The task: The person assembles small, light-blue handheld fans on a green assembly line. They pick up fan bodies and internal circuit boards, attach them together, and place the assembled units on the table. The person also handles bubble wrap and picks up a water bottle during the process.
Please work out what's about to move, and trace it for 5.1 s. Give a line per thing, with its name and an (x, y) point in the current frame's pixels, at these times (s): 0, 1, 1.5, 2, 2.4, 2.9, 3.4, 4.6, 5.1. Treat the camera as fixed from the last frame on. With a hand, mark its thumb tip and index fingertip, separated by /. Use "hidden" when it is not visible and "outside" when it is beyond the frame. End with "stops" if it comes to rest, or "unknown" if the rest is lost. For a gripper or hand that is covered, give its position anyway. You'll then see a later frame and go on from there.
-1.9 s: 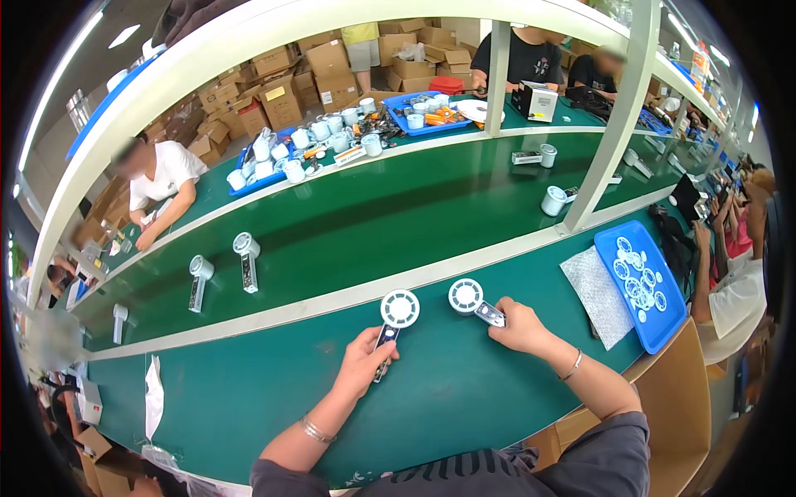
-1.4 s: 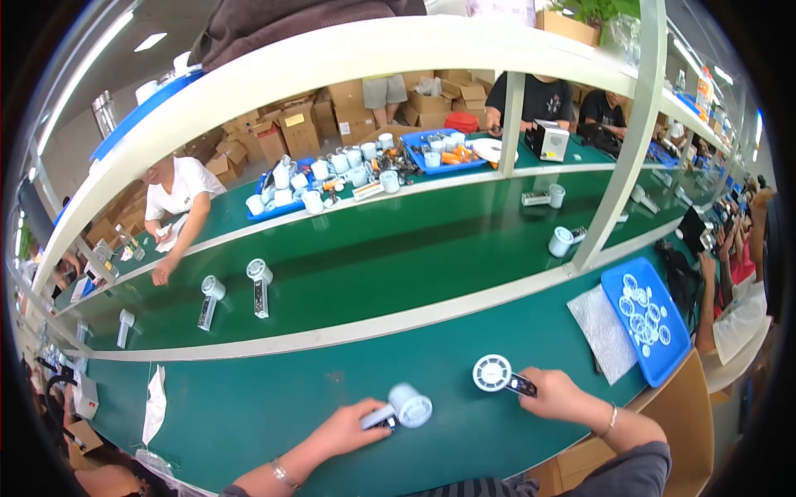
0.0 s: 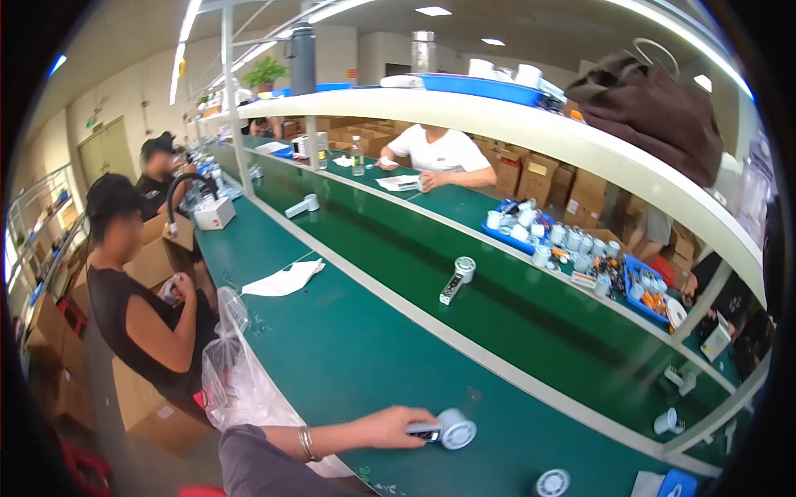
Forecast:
light-blue handheld fan: (446, 430) (485, 436) (453, 408) (515, 386) (572, 377) (574, 363) (541, 322) (497, 300) (497, 300)
light-blue handheld fan: (552, 485) (565, 488) hidden (692, 476) (682, 417) (660, 398) (602, 350) (577, 345) (577, 345)
light-blue handheld fan: (669, 422) (669, 422) (669, 422) (669, 422) (669, 422) (669, 422) (669, 422) (655, 387) (579, 409)
left hand: (425, 442)/(438, 421) (451, 444)/(467, 426) (473, 436)/(467, 408) (522, 419)/(512, 377) (549, 400)/(556, 372) (556, 386)/(559, 360) (537, 335)/(531, 328) (560, 425)/(568, 415) (546, 417)/(551, 425)

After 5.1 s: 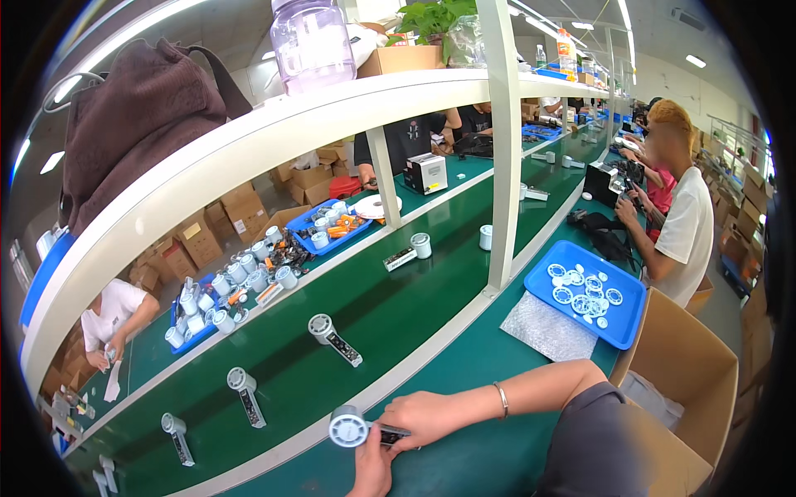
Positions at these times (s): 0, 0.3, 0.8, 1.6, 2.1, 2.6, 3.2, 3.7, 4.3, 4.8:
light-blue handheld fan: (362, 430) (358, 434) (365, 430) (339, 456) (338, 478) (329, 458) (337, 440) (340, 439) stops
light-blue handheld fan: (410, 251) (410, 251) (402, 255) (456, 380) (463, 394) (409, 418) (370, 415) stops
left hand: (372, 427)/(387, 420) (382, 436)/(384, 428) (410, 448)/(403, 444) (397, 429)/(396, 421) (386, 448)/(395, 441) (366, 438)/(378, 436) (367, 448)/(370, 437) stops
right hand: (394, 437)/(393, 421) (393, 325)/(394, 314) (386, 273)/(380, 263) (484, 328)/(483, 318) (503, 384)/(510, 363) (446, 407)/(448, 394) (412, 413)/(411, 420) (412, 415)/(410, 420) stops

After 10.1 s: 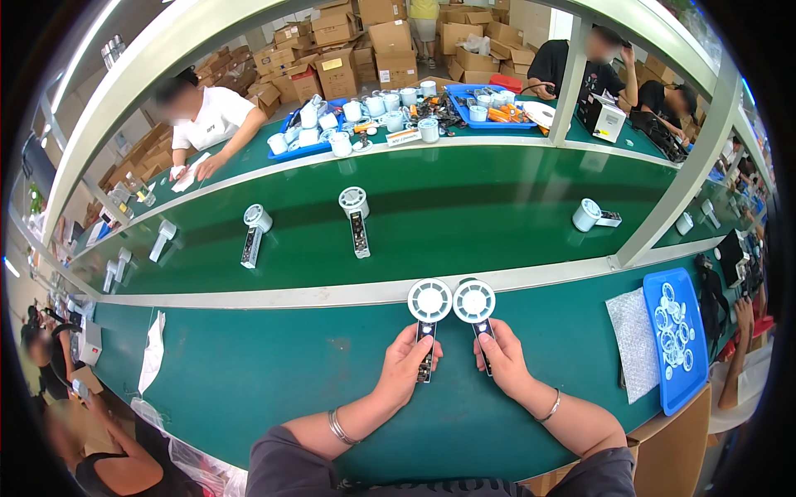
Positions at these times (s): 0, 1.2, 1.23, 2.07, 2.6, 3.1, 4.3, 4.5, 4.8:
light-blue handheld fan: (428, 319) (415, 311) (412, 309) (401, 383) (394, 427) (351, 383) (244, 444) (236, 397) (395, 288)
light-blue handheld fan: (478, 318) (458, 305) (456, 301) (530, 409) (535, 420) (570, 401) outside (680, 467) (596, 286)
left hand: (429, 338)/(435, 331) (424, 333)/(431, 329) (416, 331)/(424, 325) (366, 395)/(373, 391) (370, 430)/(379, 418) (315, 421)/(325, 390) (251, 444)/(280, 406) (287, 438)/(297, 407) (373, 329)/(383, 296)
right hand: (482, 336)/(477, 325) (473, 334)/(471, 322) (466, 330)/(464, 318) (539, 438)/(545, 417) (544, 446)/(554, 428) (546, 461)/(566, 432) (601, 490)/(639, 413) (617, 471)/(644, 409) (566, 358)/(565, 329)

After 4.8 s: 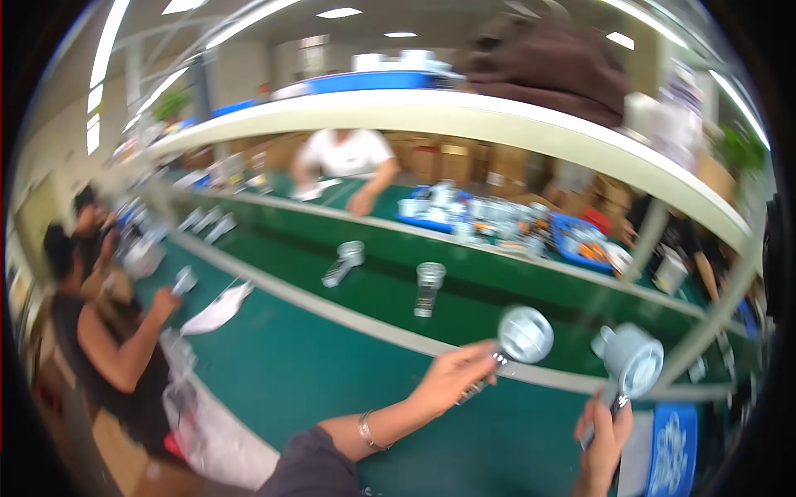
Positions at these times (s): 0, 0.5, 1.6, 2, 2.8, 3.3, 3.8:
light-blue handheld fan: (512, 345) (458, 401) (472, 347) (441, 325) (373, 374) (414, 320) (486, 314)
light-blue handheld fan: (627, 373) hidden (626, 385) hidden (681, 438) (642, 368) (568, 332)
left hand: (490, 366)/(499, 350) (432, 426)/(441, 400) (440, 385)/(437, 370) (446, 365)/(455, 342) (376, 392)/(386, 374) (433, 347)/(436, 331) (482, 327)/(479, 325)
right hand: (600, 413)/(601, 400) (580, 448)/(584, 438) (608, 427)/(629, 396) (664, 481)/(684, 456) outside/(699, 465) (620, 403)/(624, 380) (571, 347)/(560, 356)

